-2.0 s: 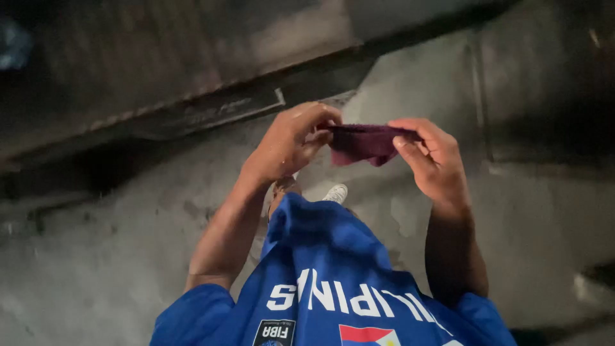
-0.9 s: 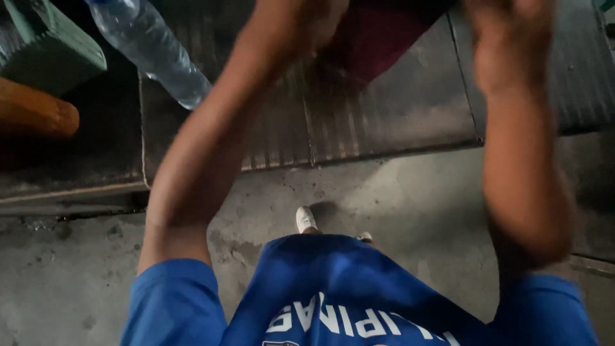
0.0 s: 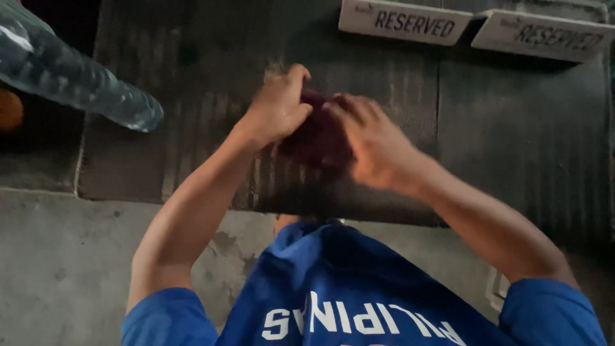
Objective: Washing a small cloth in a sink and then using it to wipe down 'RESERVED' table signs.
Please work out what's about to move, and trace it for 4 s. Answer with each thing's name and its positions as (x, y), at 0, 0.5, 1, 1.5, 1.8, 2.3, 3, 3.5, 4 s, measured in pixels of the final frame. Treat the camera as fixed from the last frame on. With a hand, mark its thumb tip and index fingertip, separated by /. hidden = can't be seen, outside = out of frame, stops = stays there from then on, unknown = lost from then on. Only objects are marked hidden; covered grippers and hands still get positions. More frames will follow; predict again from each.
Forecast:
small maroon cloth: (315, 135) (309, 107) (505, 38) (407, 35) (352, 81) (461, 54) (376, 69) (417, 21) outside
white RESERVED table sign: (404, 22) (404, 18) (392, 4) (382, 68) (389, 48) (415, 81) (370, 20) (386, 51) (402, 48)
left hand: (311, 103)/(305, 71) (390, 19)/outside (384, 24)/(372, 6) (376, 63)/(389, 61) (370, 57)/(389, 63) (396, 97)/(423, 59) (360, 39)/(371, 37) (377, 61)/(384, 55) (394, 67)/(405, 34)
right hand: (346, 163)/(332, 104) (336, 131)/(325, 112) (587, 24)/outside (400, 27)/(404, 38) (343, 81)/(354, 75) (491, 26)/(479, 22) (375, 63)/(390, 37) (404, 31)/outside outside

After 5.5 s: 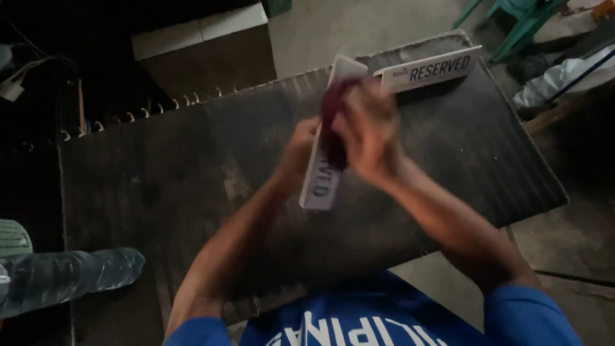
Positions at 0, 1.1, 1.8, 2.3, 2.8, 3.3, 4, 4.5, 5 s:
small maroon cloth: (338, 113) (420, 110) (470, 121) (525, 93) (521, 83) (527, 57) (386, 125) (404, 117) (431, 97)
white RESERVED table sign: (332, 133) (304, 111) (290, 117) (278, 120) stops
white RESERVED table sign: (428, 70) (428, 70) (428, 70) (438, 68) (462, 52) (463, 74) (440, 76) (434, 97) (441, 89)
left hand: (335, 133)/(342, 138) (330, 126)/(309, 92) (313, 118)/(300, 86) (408, 85)/(404, 53) (423, 61)/(411, 61) (431, 101)/(430, 70) (398, 83)/(412, 98) (408, 105)/(419, 110) (404, 126)/(419, 111)
right hand: (339, 117)/(346, 97) (409, 110)/(423, 92) (457, 118)/(478, 100) (506, 97)/(522, 75) (498, 91)/(518, 68) (505, 57)/(531, 39) (397, 136)/(395, 106) (414, 117)/(414, 105) (434, 108)/(435, 94)

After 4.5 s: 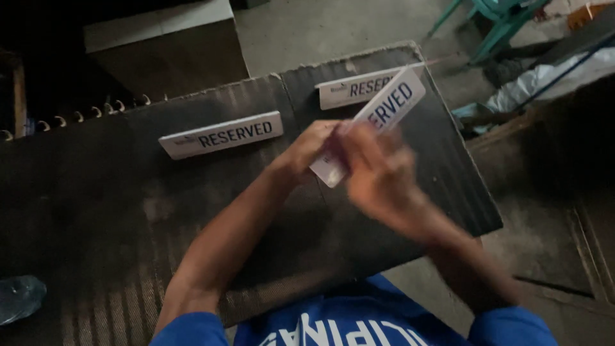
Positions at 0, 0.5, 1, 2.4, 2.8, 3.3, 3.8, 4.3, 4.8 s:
small maroon cloth: (338, 146) (366, 126) (402, 93) (387, 106) (336, 162) (350, 134) (366, 120) (396, 93) (373, 112)
white RESERVED table sign: (368, 126) (367, 123) (366, 120) (364, 113) (368, 110) (365, 105) (366, 123) (361, 127) (360, 114)
left hand: (349, 129)/(362, 134) (338, 156)/(357, 139) (347, 133)/(366, 131) (341, 127)/(368, 114) (346, 112)/(368, 111) (335, 114)/(362, 120) (350, 126)/(369, 126) (346, 121)/(367, 115) (340, 127)/(363, 109)
right hand: (349, 146)/(348, 134) (370, 137)/(369, 123) (397, 102)/(407, 89) (376, 119)/(385, 97) (342, 164)/(348, 140) (370, 122)/(375, 98) (361, 128)/(369, 107) (386, 106)/(393, 85) (366, 127)/(381, 95)

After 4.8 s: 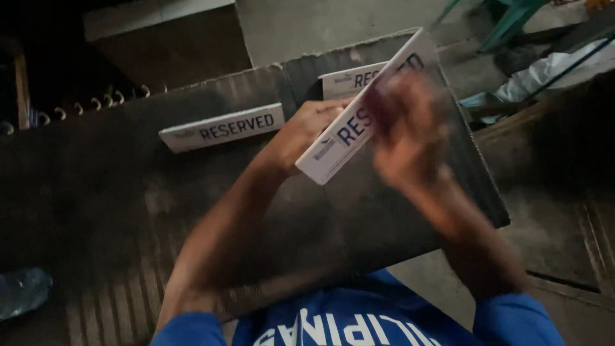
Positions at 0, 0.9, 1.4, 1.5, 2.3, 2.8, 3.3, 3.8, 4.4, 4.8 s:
small maroon cloth: (381, 106) (353, 133) (450, 89) (453, 90) (352, 185) (463, 164) (429, 180) (401, 119) (404, 57) (407, 103)
white RESERVED table sign: (367, 109) (377, 107) (378, 126) (381, 136) (347, 84) (397, 152) (361, 142) (359, 138) (380, 126) (385, 125)
left hand: (346, 121)/(370, 103) (354, 112)/(376, 110) (363, 139)/(365, 124) (387, 158)/(378, 120) (346, 100)/(357, 109) (362, 175)/(384, 127) (355, 128)/(352, 104) (365, 136)/(388, 96) (397, 109)/(404, 99) (387, 136)/(398, 115)
right hand: (372, 121)/(389, 87) (358, 130)/(372, 100) (427, 82)/(439, 74) (438, 83)/(444, 78) (341, 179)/(339, 177) (420, 172)/(430, 153) (380, 194)/(450, 140) (397, 126)/(397, 91) (391, 78)/(415, 30) (408, 122)/(408, 99)

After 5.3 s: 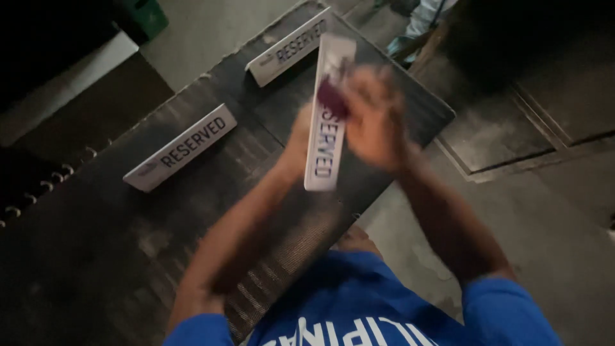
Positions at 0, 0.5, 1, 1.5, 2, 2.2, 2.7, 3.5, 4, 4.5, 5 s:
small maroon cloth: (332, 96) (407, 108) (519, 105) (479, 142) (444, 97) (313, 143) (316, 151) (417, 121) (401, 142) (362, 160) (339, 194)
white RESERVED table sign: (329, 113) (395, 117) (480, 130) (408, 87) (375, 119) (380, 115) (381, 114) (374, 131) (366, 99) (358, 135) (361, 134)
left hand: (334, 112)/(339, 107) (402, 121)/(403, 119) (483, 136)/(491, 133) (416, 95)/(416, 86) (349, 140)/(357, 111) (339, 139)/(348, 117) (340, 153)/(342, 115) (347, 146)/(352, 128) (363, 123)/(366, 94) (363, 111)/(367, 125) (363, 121)/(365, 138)
right hand: (339, 101)/(334, 86) (402, 152)/(397, 132) (516, 115)/(524, 91) (477, 151)/(496, 131) (442, 101)/(452, 88) (324, 154)/(323, 134) (328, 163)/(322, 140) (414, 132)/(422, 107) (375, 139)/(392, 125) (360, 176)/(370, 149) (332, 204)/(340, 182)

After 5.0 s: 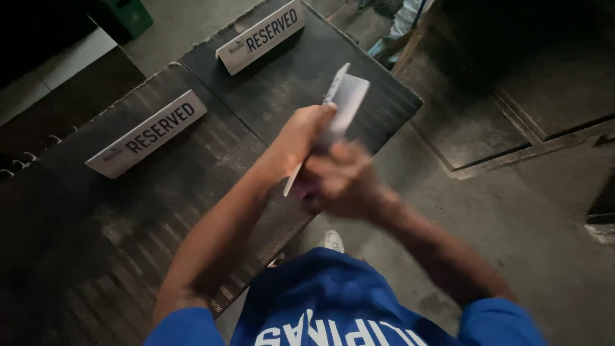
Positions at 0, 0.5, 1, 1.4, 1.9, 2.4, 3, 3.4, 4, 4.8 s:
small maroon cloth: (307, 183) (313, 177) (307, 196) (376, 141) (399, 117) (400, 101) (347, 120) (329, 130) (351, 116) (332, 137)
white RESERVED table sign: (329, 125) (335, 127) (332, 143) (310, 103) (339, 146) (338, 134) (327, 121) (320, 122) (322, 134) (313, 108)
left hand: (330, 112)/(333, 129) (335, 115)/(336, 133) (329, 129)/(335, 126) (311, 106)/(318, 96) (318, 137)/(334, 127) (326, 154)/(325, 138) (314, 144)/(313, 131) (307, 139)/(311, 130) (314, 154)/(314, 137) (304, 142)/(293, 110)
right hand: (301, 193)/(308, 171) (370, 120)/(377, 96) (343, 153)/(348, 139) (379, 139)/(380, 123) (399, 126)/(393, 106) (383, 111)/(400, 84) (345, 134)/(337, 116) (313, 163)/(313, 143) (353, 121)/(349, 98) (350, 100)/(327, 89)

